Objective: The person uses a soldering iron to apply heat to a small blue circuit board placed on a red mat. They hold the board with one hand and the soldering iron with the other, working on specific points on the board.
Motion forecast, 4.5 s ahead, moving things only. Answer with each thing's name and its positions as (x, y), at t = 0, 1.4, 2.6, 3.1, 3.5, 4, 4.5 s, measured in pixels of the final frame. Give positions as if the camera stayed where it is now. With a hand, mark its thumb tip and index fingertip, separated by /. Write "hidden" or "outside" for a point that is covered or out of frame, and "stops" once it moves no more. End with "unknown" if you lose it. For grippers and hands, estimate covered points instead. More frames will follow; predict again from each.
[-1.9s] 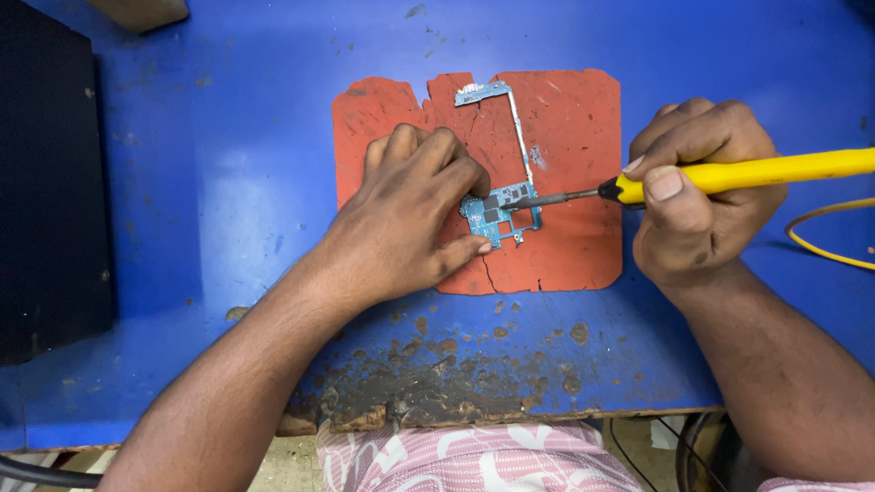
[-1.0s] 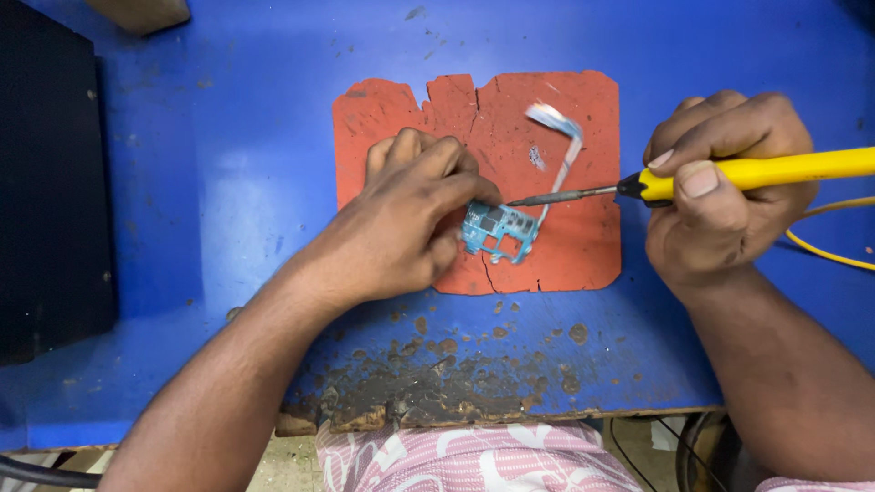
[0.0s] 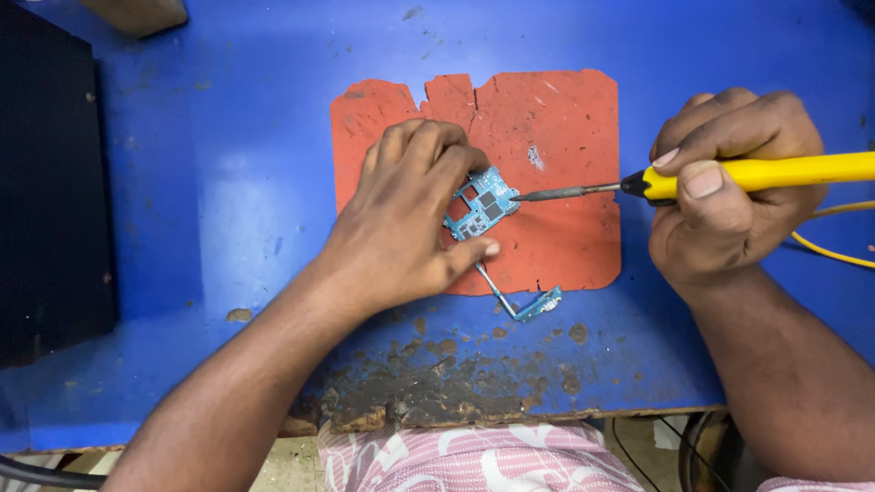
yellow soldering iron: (736, 175) (695, 192) stops
left hand: (481, 248)/(478, 166) (483, 245)/(469, 193) (483, 241)/(478, 187) stops
right hand: (700, 163)/(699, 148) (648, 180)/(649, 174) stops

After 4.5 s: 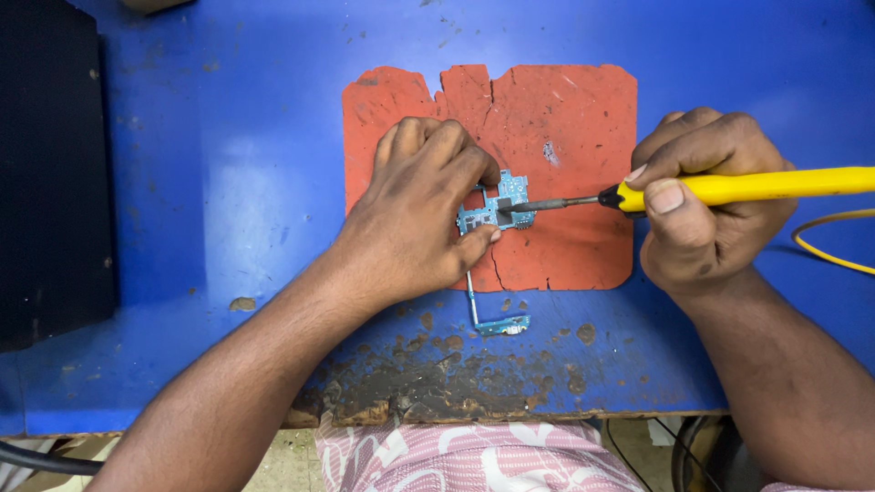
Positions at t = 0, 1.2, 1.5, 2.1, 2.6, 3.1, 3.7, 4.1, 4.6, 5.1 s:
left hand: (491, 236)/(488, 185) (488, 237)/(489, 184) (488, 236)/(488, 184) (488, 236)/(488, 184) (488, 235)/(488, 185) (488, 236)/(488, 184) (473, 237)/(487, 185) (490, 232)/(495, 178) stops

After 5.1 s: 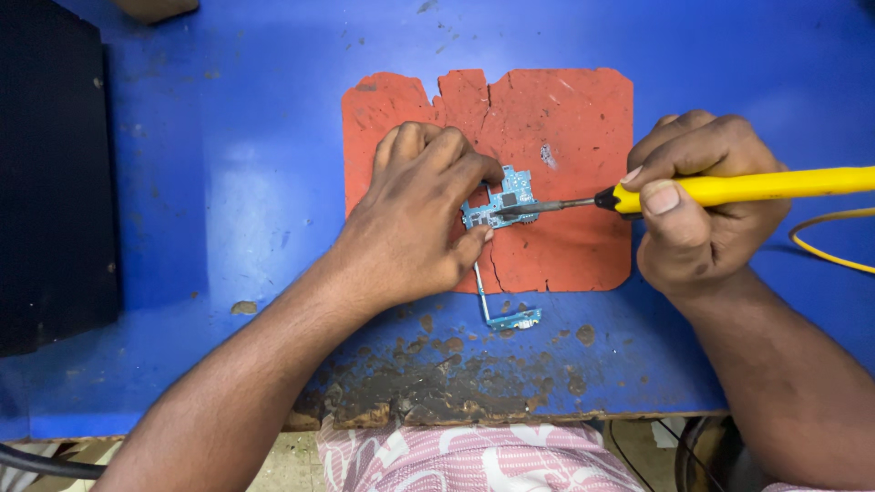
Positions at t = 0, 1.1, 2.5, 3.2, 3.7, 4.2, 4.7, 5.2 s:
left hand: (485, 238)/(494, 182) (468, 235)/(492, 180) (460, 237)/(493, 179) (460, 235)/(492, 176) (456, 232)/(493, 175) stops
right hand: (654, 179)/(655, 176) (654, 180)/(654, 174) (650, 184)/(647, 178) (643, 190)/(638, 186) stops

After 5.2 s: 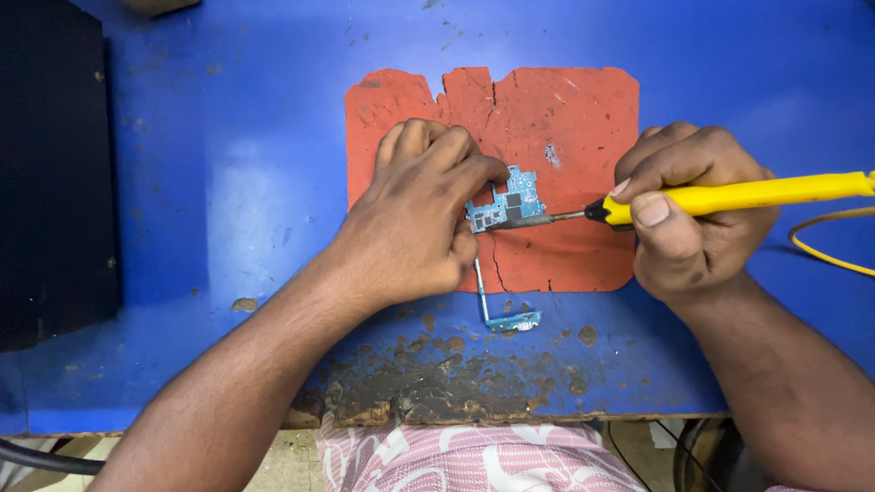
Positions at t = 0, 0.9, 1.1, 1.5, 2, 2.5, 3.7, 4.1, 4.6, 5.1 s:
right hand: (645, 190)/(643, 184) (633, 196)/(631, 191) (637, 194)/(631, 190) (643, 190)/(638, 185) (653, 190)/(650, 184) (660, 184)/(658, 181) (656, 183)/(653, 180) (653, 182)/(648, 182) (656, 184)/(654, 182) (661, 181)/(658, 179)

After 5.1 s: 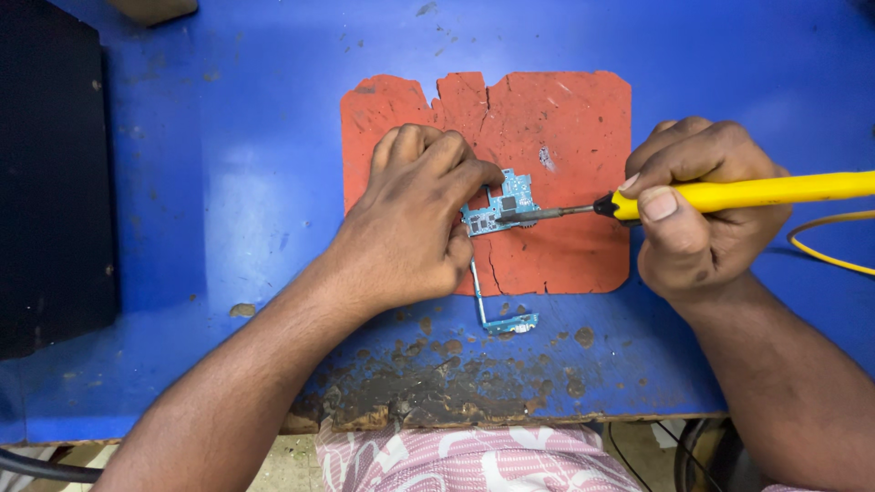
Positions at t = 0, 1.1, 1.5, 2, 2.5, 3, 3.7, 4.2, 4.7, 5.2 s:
yellow soldering iron: (706, 197) (704, 194) (699, 193) (699, 193) (699, 194) stops
right hand: (654, 183)/(652, 181) (653, 181)/(654, 178) (648, 183)/(648, 180) (647, 181)/(647, 178) (648, 181)/(646, 179) (645, 180)/(644, 178) stops

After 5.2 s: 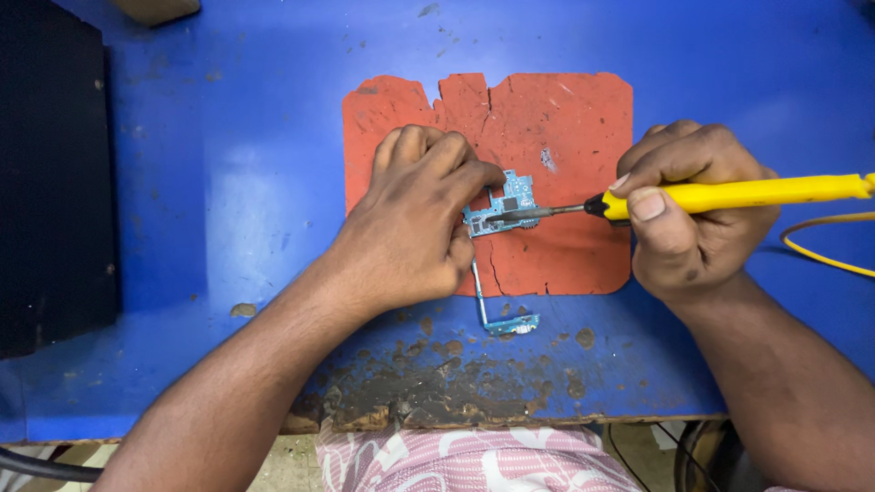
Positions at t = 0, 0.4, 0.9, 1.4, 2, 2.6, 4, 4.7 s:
yellow soldering iron: (694, 198) (692, 197) (689, 197) (693, 188) (703, 177) (717, 172) (713, 190) (714, 200)
right hand: (640, 184)/(639, 182) (640, 184)/(642, 180) (635, 183)/(637, 180) (629, 177)/(629, 183) (628, 169)/(629, 178) (639, 168)/(659, 169) (630, 181)/(649, 180) (628, 183)/(650, 181)

